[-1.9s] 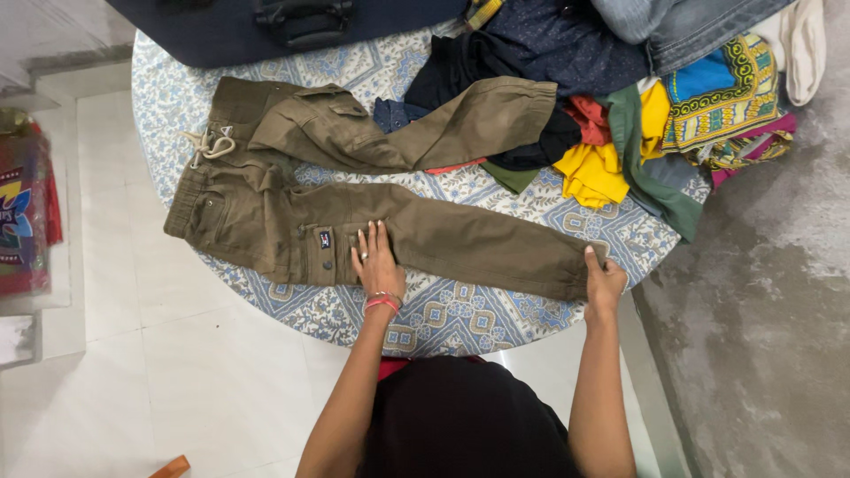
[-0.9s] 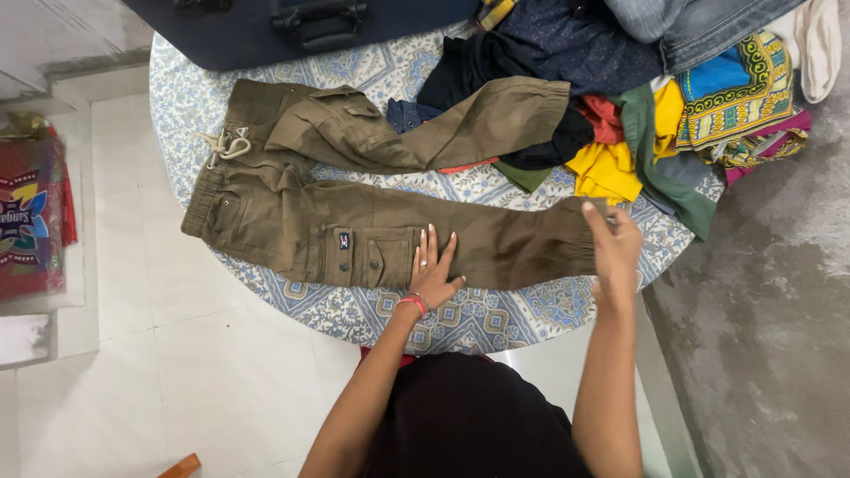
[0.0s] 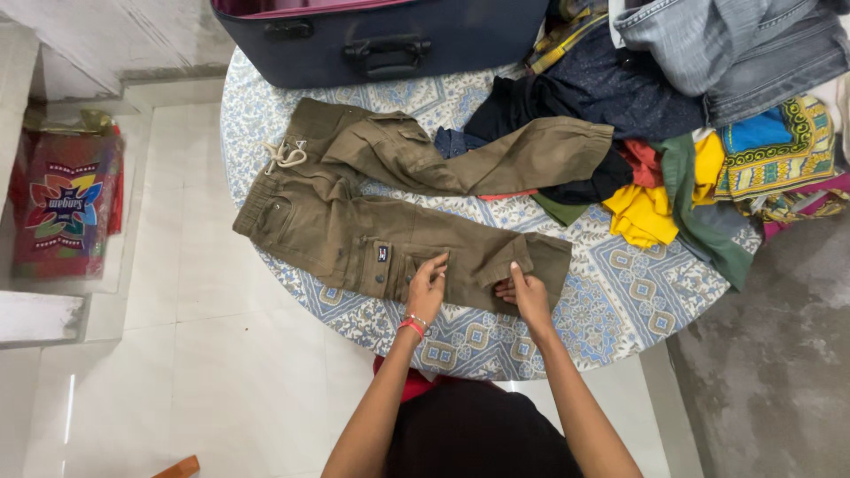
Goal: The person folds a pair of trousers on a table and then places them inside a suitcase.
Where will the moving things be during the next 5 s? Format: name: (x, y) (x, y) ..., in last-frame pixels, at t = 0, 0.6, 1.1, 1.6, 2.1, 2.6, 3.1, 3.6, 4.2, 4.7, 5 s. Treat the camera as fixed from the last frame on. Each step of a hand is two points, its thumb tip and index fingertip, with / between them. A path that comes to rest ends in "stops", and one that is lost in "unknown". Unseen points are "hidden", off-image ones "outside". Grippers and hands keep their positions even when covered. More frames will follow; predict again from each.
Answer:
olive green cargo trousers: (412, 228) (412, 225) (410, 219) (407, 217) (408, 215) (408, 214) (424, 222) (420, 219) (403, 213) (387, 210) (398, 210)
left hand: (442, 275)/(446, 254) (480, 275)/(461, 258) (449, 250)/(447, 259) (424, 254)/(426, 259) (427, 253)/(427, 258) (427, 254)/(427, 259) (450, 268)/(442, 267) (452, 271)/(446, 264) (429, 246)/(422, 232) (384, 227)/(410, 235) (400, 240)/(411, 240)
right hand: (515, 265)/(502, 284) (539, 260)/(534, 265) (557, 264)/(555, 265) (536, 271)/(538, 274) (533, 267)/(528, 275) (532, 272)/(532, 271) (556, 276)/(556, 272) (552, 277)/(572, 268) (432, 248)/(443, 244) (414, 243)/(426, 240) (624, 238)/(647, 229)

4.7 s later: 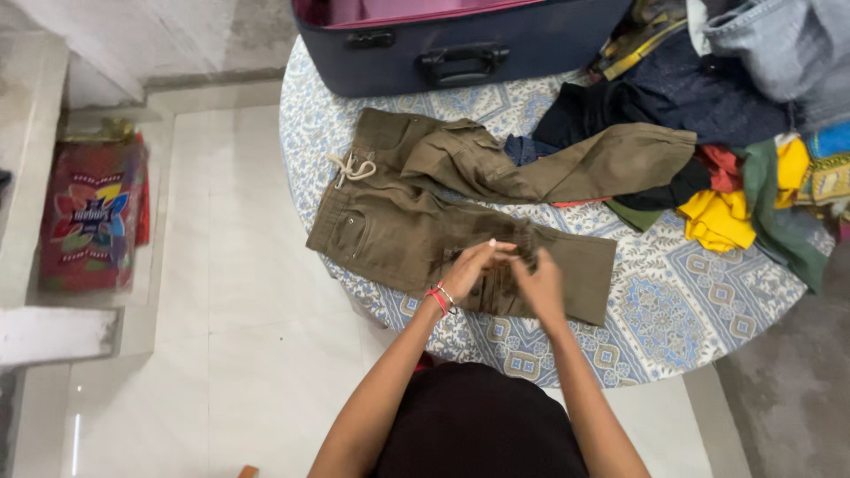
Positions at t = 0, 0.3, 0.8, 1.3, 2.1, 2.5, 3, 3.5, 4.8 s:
olive green cargo trousers: (478, 223) (491, 224) (493, 226) (500, 236) (521, 241) (526, 234) (520, 231) (544, 217) (517, 252)
left hand: (490, 243)/(510, 249) (493, 253)/(498, 252) (526, 296)/(507, 244) (513, 327)/(513, 244) (523, 317)/(505, 253) (525, 210)/(525, 175) (506, 182)/(509, 162) (509, 154)/(510, 145) (526, 285)/(517, 282)
right hand: (516, 258)/(525, 254) (742, 250)/(769, 241) (711, 313)/(748, 311) (756, 306)/(765, 293) (618, 227)/(638, 207) (626, 156)/(647, 127) (647, 160)/(664, 128) (760, 190)/(766, 180) (736, 307)/(755, 303)

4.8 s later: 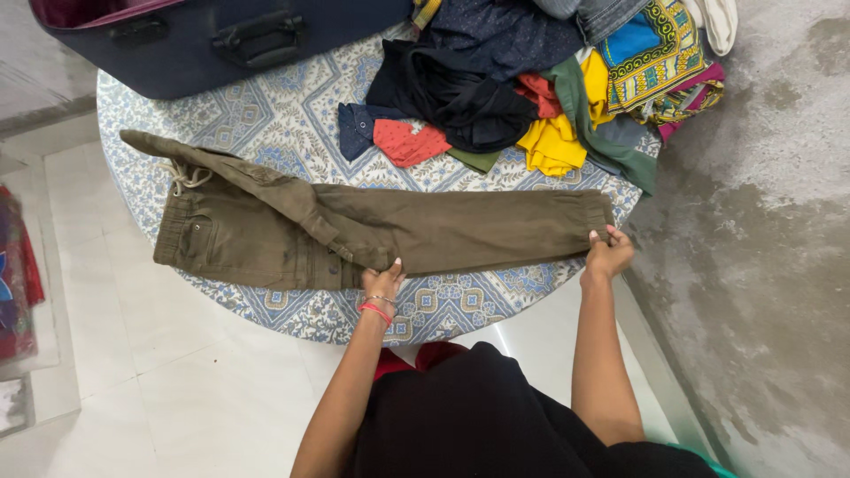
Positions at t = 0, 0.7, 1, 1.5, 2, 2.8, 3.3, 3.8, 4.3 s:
olive green cargo trousers: (385, 228) (388, 232) (390, 233) (382, 244) (325, 233) (341, 236) (357, 237) (363, 239) (332, 214)
left hand: (399, 260)/(392, 258) (412, 265)/(407, 260) (388, 254)/(396, 258) (287, 240)/(304, 243) (104, 217)/(166, 211) (141, 224)/(155, 234) (172, 207)/(175, 211) (161, 187)/(179, 207) (97, 160)/(108, 185)
right hand: (593, 234)/(608, 226) (537, 222)/(558, 206) (464, 226)/(477, 206) (291, 253)/(301, 210) (240, 263)/(223, 239) (270, 230)/(269, 220) (289, 175)/(291, 172) (294, 177)/(310, 191) (302, 135)/(309, 136)

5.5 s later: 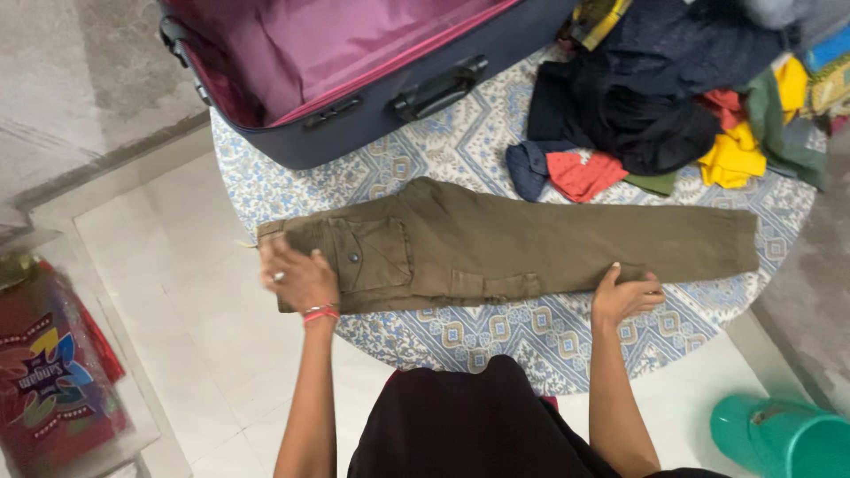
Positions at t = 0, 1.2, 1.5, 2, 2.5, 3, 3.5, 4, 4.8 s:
olive green cargo trousers: (502, 250) (510, 231) (541, 235) (559, 233) (579, 250) (579, 250) (568, 260) (578, 254) (575, 250)
left hand: (321, 248)/(275, 239) (489, 298)/(491, 266) (565, 319)/(537, 283) (576, 318)/(548, 279) (448, 280)/(439, 249) (414, 281)/(404, 242) (376, 266)/(343, 246) (356, 266)/(364, 253) (342, 299)/(342, 309)
right hand: (615, 266)/(651, 276) (779, 231)/(807, 216) (771, 245)/(792, 233) (729, 264)/(767, 264) (599, 262)/(651, 251) (519, 264)/(547, 237) (429, 292)/(445, 253) (429, 282)/(449, 244) (407, 280)/(405, 270)

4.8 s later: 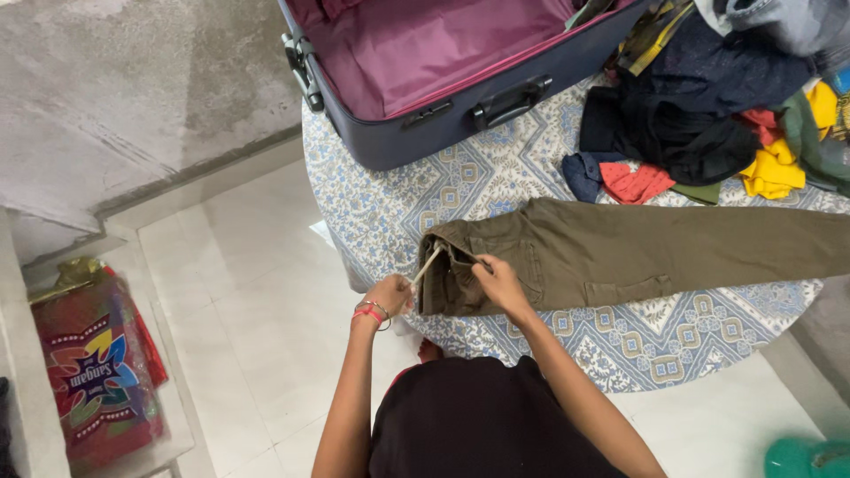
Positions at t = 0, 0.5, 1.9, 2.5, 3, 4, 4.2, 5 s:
left hand: (411, 290)/(408, 301) (435, 267)/(434, 270) (424, 238)/(394, 234) (422, 240)/(409, 239) (402, 241)/(387, 241) (470, 245)/(449, 215) (472, 244)/(451, 215) (492, 283)/(473, 241)
right hand: (477, 268)/(472, 261) (476, 267)/(477, 255) (532, 276)/(550, 246) (537, 203)/(548, 200) (567, 177)/(569, 179) (534, 242)/(555, 210) (542, 269)/(564, 239) (531, 291)/(556, 259)

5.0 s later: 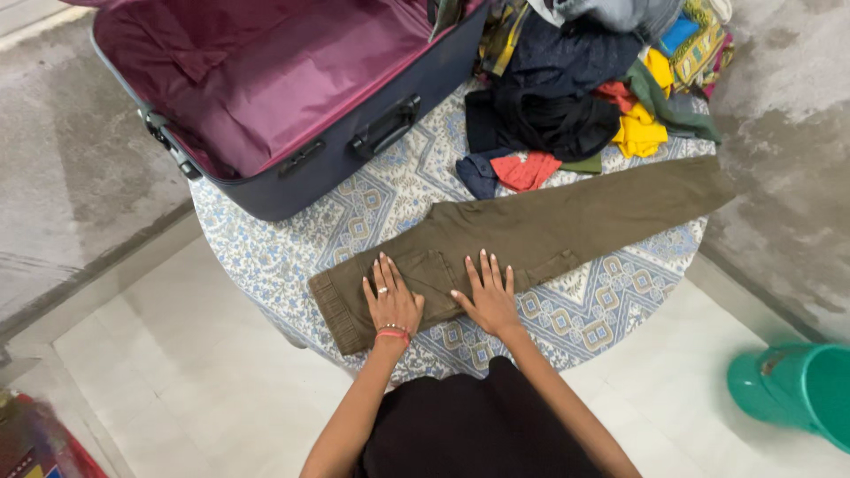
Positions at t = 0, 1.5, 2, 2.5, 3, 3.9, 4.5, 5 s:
olive green cargo trousers: (525, 243) (519, 242) (519, 233) (528, 231) (524, 222) (524, 222) (524, 222) (531, 217)
left hand: (416, 297)/(386, 262) (441, 239)/(426, 220) (462, 231)/(440, 199) (460, 234)/(437, 202) (459, 235)/(434, 201) (555, 217)/(542, 185) (552, 220)/(540, 187) (533, 191)/(526, 183)
right hand: (454, 295)/(470, 259) (491, 241)/(495, 225) (502, 188)/(503, 186) (508, 188)/(507, 185) (556, 203)/(577, 178) (576, 213)/(577, 188) (636, 173)/(639, 152) (637, 167)/(637, 162)

